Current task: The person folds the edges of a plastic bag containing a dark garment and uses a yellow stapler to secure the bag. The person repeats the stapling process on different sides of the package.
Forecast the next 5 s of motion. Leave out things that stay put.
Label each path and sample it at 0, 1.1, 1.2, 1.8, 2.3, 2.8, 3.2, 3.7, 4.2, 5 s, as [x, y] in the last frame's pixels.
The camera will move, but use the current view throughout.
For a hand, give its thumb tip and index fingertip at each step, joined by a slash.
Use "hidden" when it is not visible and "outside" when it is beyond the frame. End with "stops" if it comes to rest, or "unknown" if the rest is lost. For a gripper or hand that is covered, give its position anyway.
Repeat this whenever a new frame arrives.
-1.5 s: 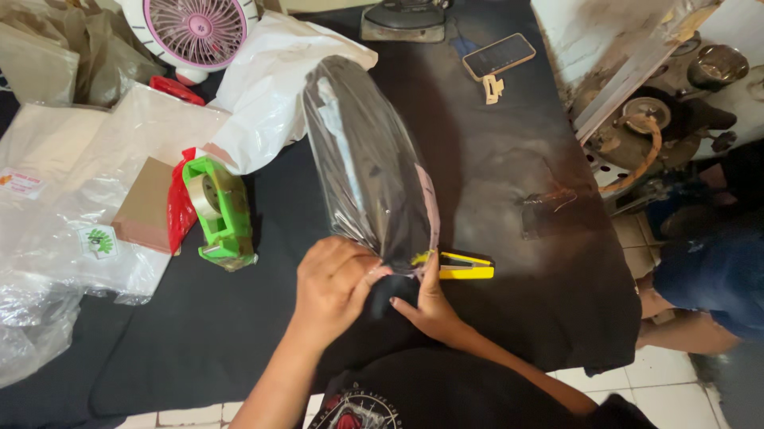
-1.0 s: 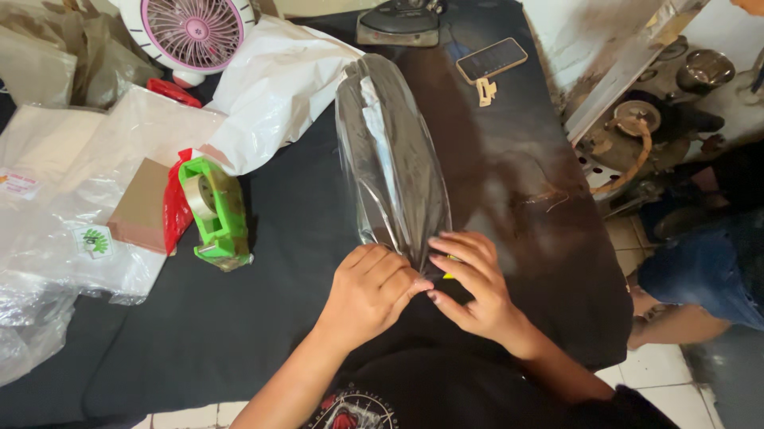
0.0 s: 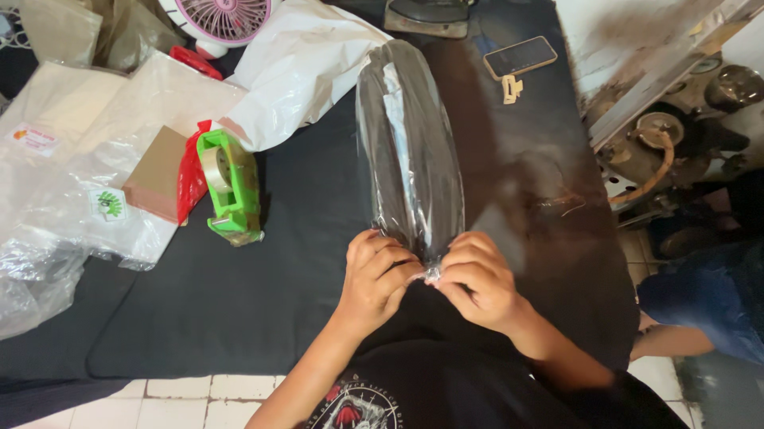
dark garment in clear plastic bag with pink receipt: [409, 157] [412, 149] [413, 148] [412, 144] [412, 142] [412, 145] stops
left hand: [412, 279]/[420, 269] [428, 279]/[419, 258] [422, 270]/[420, 262] [419, 264]/[417, 252] [423, 267]/[417, 258] [426, 272]/[417, 264] [428, 268]/[415, 264] [414, 264]/[406, 258] [419, 266]/[419, 261] [427, 271]/[421, 264]
right hand: [427, 279]/[441, 275] [446, 265]/[447, 259] [446, 266]/[448, 260] [434, 271]/[436, 250] [431, 266]/[432, 260] [436, 273]/[438, 262] [429, 274]/[432, 266] [435, 272]/[436, 266] stops

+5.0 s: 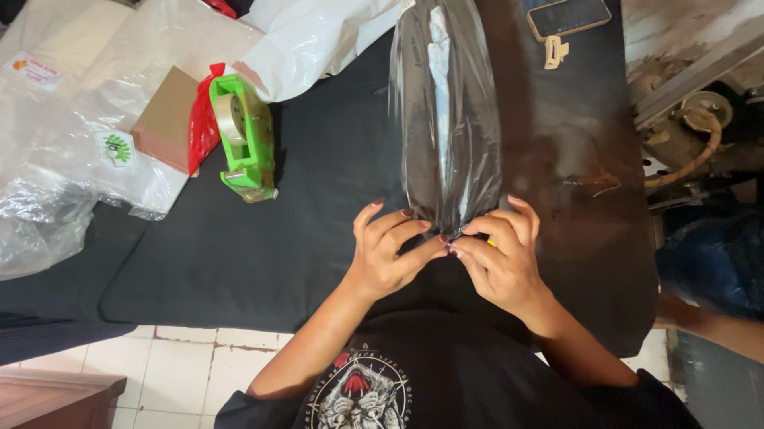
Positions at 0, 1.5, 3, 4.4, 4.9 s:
yellow stapler: [492, 242] hidden hidden [529, 226] [470, 251]
left hand: [445, 249]/[440, 242] [437, 232]/[430, 229] [433, 233]/[430, 230] [446, 236]/[446, 230] [448, 236]/[446, 229]
right hand: [454, 250]/[456, 243] [454, 242]/[460, 236] [458, 238]/[464, 227] [513, 246]/[528, 203] [453, 270]/[462, 228]

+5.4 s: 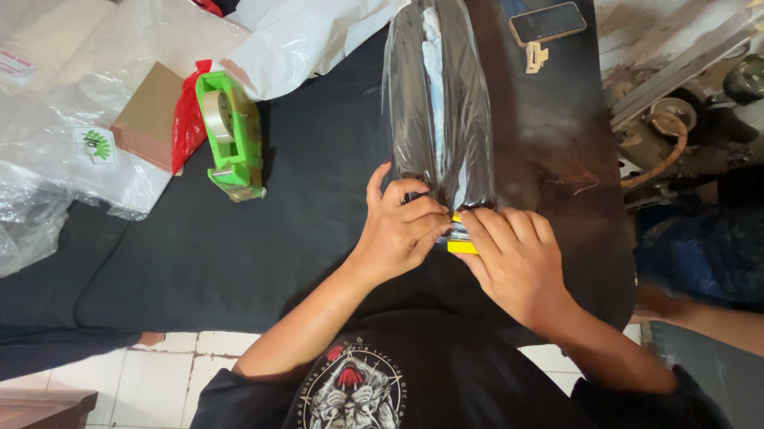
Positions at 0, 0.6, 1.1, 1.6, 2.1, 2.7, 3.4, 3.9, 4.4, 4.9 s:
yellow stapler: [468, 236] [458, 235] [463, 228] [462, 238] [458, 232] [462, 233] [448, 233] [473, 238] [465, 235] [457, 236]
left hand: [444, 228]/[445, 224] [432, 230]/[443, 225] [432, 233]/[437, 209] [425, 227]/[430, 222] [428, 228]/[431, 224] [424, 224]/[427, 218] [428, 222]/[430, 216] [436, 242]/[438, 217] [440, 227]/[444, 221] [439, 227]/[437, 221]
right hand: [458, 252]/[465, 214] [450, 244]/[456, 217] [454, 236]/[459, 216] [458, 260]/[457, 218] [447, 241]/[451, 220] [450, 249]/[453, 214] [429, 243]/[443, 211] [453, 255]/[467, 219] [447, 252]/[458, 213] [438, 247]/[451, 212]

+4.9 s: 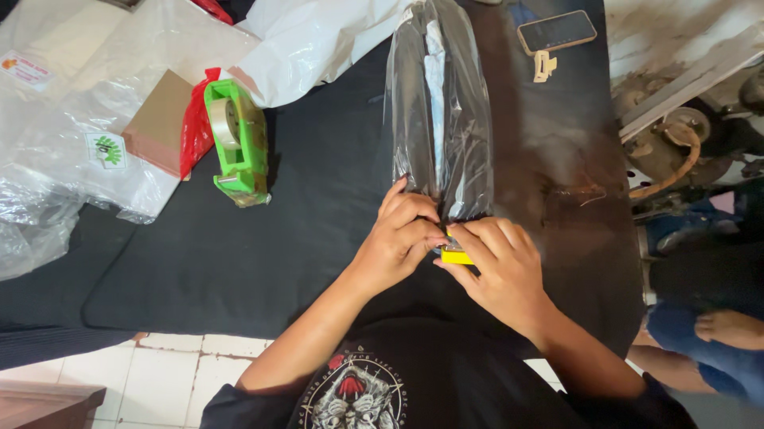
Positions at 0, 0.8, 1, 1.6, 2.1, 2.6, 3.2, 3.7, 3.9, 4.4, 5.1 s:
dark garment in clear plastic bag with pink receipt: [441, 117] [439, 123] [439, 126] [439, 129] [441, 130] [440, 125] [443, 124] [396, 141] [356, 166] [321, 177] [351, 189]
yellow stapler: [460, 251] [459, 252] [462, 259] [476, 262] [465, 263] [448, 253] [527, 245] [459, 252] [455, 229] [475, 217] [492, 228]
left hand: [441, 241]/[440, 235] [427, 236]/[427, 226] [428, 236]/[427, 228] [441, 247]/[443, 240] [427, 254]/[426, 235] [430, 241]/[430, 236] [384, 219]/[381, 189] [361, 221]/[374, 203] [265, 252]/[257, 225] [257, 245]/[241, 233] [354, 225]/[323, 193]
right hand: [440, 262]/[453, 228] [438, 264]/[454, 232] [441, 271]/[456, 235] [455, 280]/[470, 235] [445, 280]/[458, 238] [428, 261]/[439, 237] [554, 234]/[537, 209] [464, 238]/[458, 220] [450, 233]/[454, 206] [460, 217]/[479, 184] [372, 197]/[368, 156]

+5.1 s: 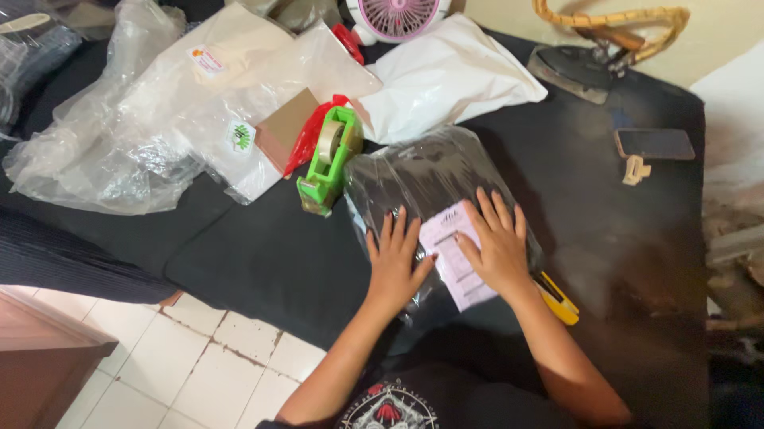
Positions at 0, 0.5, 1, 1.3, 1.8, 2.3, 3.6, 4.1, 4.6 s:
dark garment in clear plastic bag with pink receipt: [439, 222] [446, 217] [464, 190] [449, 182] [450, 180] [451, 179] [469, 209] [470, 207] [474, 203]
left hand: [431, 254]/[414, 218] [417, 275]/[412, 245] [385, 246]/[372, 219] [360, 204]/[351, 189] [355, 209]/[352, 194] [358, 211]/[352, 197] [366, 228]/[353, 208] [426, 241]/[406, 206] [399, 256]/[379, 228]
right hand: [455, 235]/[465, 198] [473, 300]/[459, 287] [545, 270]/[550, 252] [522, 280]/[541, 260] [558, 273]/[550, 252] [545, 251]/[531, 246] [530, 308]/[539, 316] [522, 293]/[549, 275] [503, 277]/[521, 247]

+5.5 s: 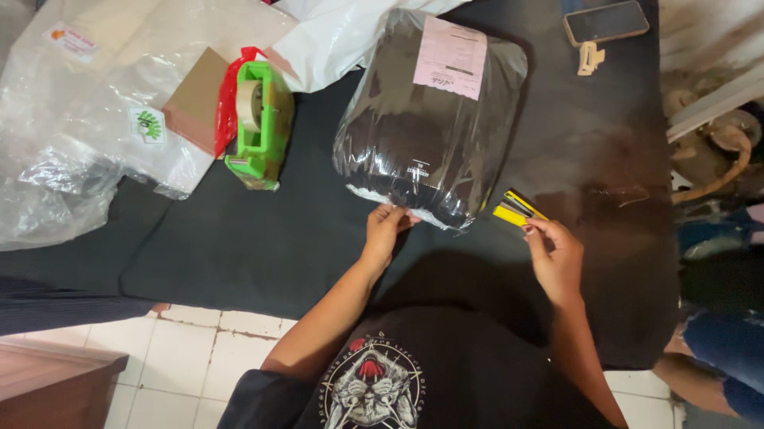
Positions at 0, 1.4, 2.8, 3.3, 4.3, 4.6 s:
dark garment in clear plastic bag with pink receipt: [430, 119] [444, 112] [435, 112] [435, 112] [439, 112] [443, 112]
yellow stapler: [521, 211] [546, 226] [434, 230] stops
left hand: [403, 206]/[408, 210] [415, 208]/[421, 200] [409, 209]/[414, 202] stops
right hand: [529, 227]/[526, 221] [476, 214]/[484, 206] [442, 211]/[427, 208] [441, 211]/[429, 209] [432, 206]/[426, 206] [436, 202]/[430, 205]

